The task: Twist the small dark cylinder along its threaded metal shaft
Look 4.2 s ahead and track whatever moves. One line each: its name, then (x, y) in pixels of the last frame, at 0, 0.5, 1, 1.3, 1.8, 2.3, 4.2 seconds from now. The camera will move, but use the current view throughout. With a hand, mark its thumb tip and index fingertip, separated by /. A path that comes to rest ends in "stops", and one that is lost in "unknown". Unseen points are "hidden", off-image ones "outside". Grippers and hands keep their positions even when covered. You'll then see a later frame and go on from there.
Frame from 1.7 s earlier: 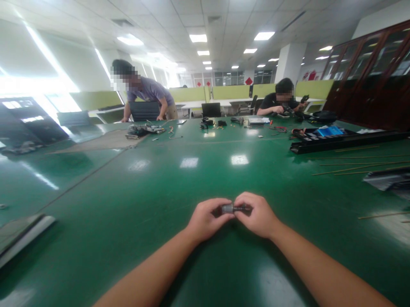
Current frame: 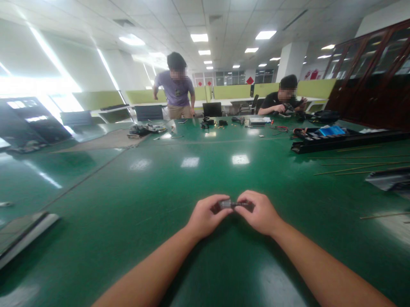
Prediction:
small dark cylinder on threaded metal shaft: (227, 204) (227, 203) (227, 203) (226, 202) (226, 202) (225, 201) outside
left hand: (230, 211)/(229, 200) (230, 210)/(228, 199) (229, 209)/(227, 198) (229, 209)/(227, 198) (228, 207)/(227, 197) (227, 207)/(226, 197) (154, 241)/(146, 217)
right hand: (238, 208)/(238, 207) (239, 206)/(239, 206) (239, 206)/(239, 206) (239, 205)/(239, 205) (241, 204)/(241, 204) (242, 202)/(242, 203) (216, 231)/(215, 237)

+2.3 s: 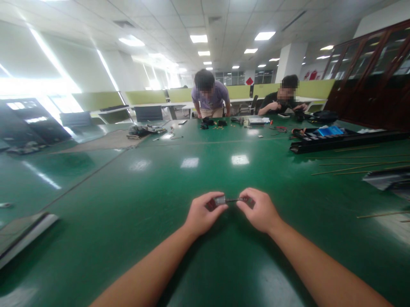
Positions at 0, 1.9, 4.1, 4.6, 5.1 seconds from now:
small dark cylinder on threaded metal shaft: (223, 200) (10, 306) hidden hidden (217, 219)
left hand: (226, 207)/(224, 197) (152, 240)/(145, 217) unknown
right hand: (240, 202)/(240, 203) (214, 231)/(213, 236) (216, 255)/(206, 238) (218, 254)/(209, 238) (232, 224)/(227, 212)

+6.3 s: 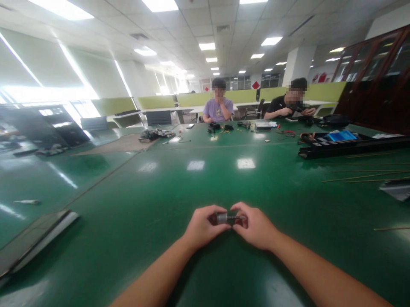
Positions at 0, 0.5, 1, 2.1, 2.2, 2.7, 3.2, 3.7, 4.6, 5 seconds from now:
small dark cylinder on threaded metal shaft: (224, 218) (225, 215) (224, 216) (224, 216) (224, 216) (223, 215) (222, 214) (222, 214) (221, 212) (220, 211)
left hand: (228, 225)/(226, 214) (224, 222)/(226, 211) (228, 224)/(229, 213) (230, 224)/(230, 213) (230, 224)/(229, 213) (230, 223)/(229, 212) (228, 222)/(228, 211) (228, 220)/(227, 210) (226, 219)/(225, 208) (224, 217)/(224, 207)
right hand: (236, 226)/(231, 213) (235, 225)/(229, 214) (233, 224)/(229, 216) (233, 221)/(230, 221) (233, 221)/(230, 220) (233, 220)/(230, 220) (233, 219)/(231, 219) (232, 217)/(231, 217) stops

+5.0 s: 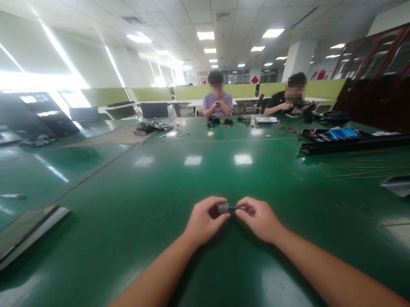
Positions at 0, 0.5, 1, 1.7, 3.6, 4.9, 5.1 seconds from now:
small dark cylinder on threaded metal shaft: (225, 207) (225, 207) (223, 205) (222, 205) outside stops
right hand: (238, 211)/(237, 211) (238, 211)/(237, 210) (239, 210)/(238, 209) (239, 210)/(238, 210) (228, 237)/(226, 230) (228, 247)/(216, 225) (228, 249)/(217, 226)

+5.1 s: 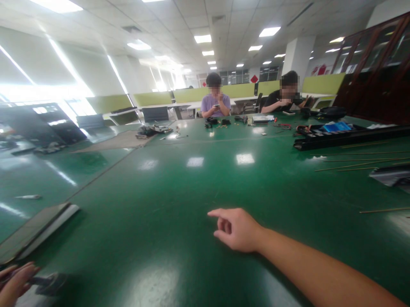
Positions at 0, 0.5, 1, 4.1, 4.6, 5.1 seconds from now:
small dark cylinder on threaded metal shaft: (49, 283) (126, 232) (169, 203) (214, 210) (215, 211) (218, 214)
right hand: (216, 236)/(207, 217) (217, 236)/(207, 218) (220, 219)/(215, 206) (256, 174)/(252, 166) (229, 220)/(223, 208) (227, 220)/(222, 215)

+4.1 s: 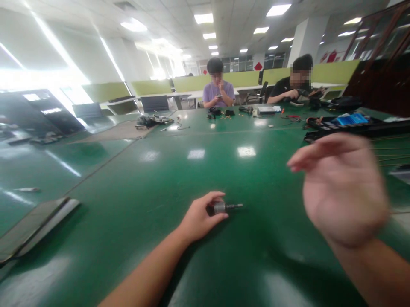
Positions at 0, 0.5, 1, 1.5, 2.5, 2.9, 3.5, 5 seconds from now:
left hand: (225, 216)/(224, 197) (226, 217)/(225, 199) (231, 221)/(230, 208) (231, 221)/(231, 209) (231, 221)/(230, 208) (230, 221)/(230, 208) (230, 220)/(230, 208) (228, 216)/(227, 204)
right hand: (278, 172)/(273, 162) (238, 219)/(231, 205) (236, 218)/(231, 212) (235, 218)/(232, 215) (234, 216)/(233, 216) (235, 215)/(233, 215) (234, 214)/(233, 216) (236, 212)/(235, 212)

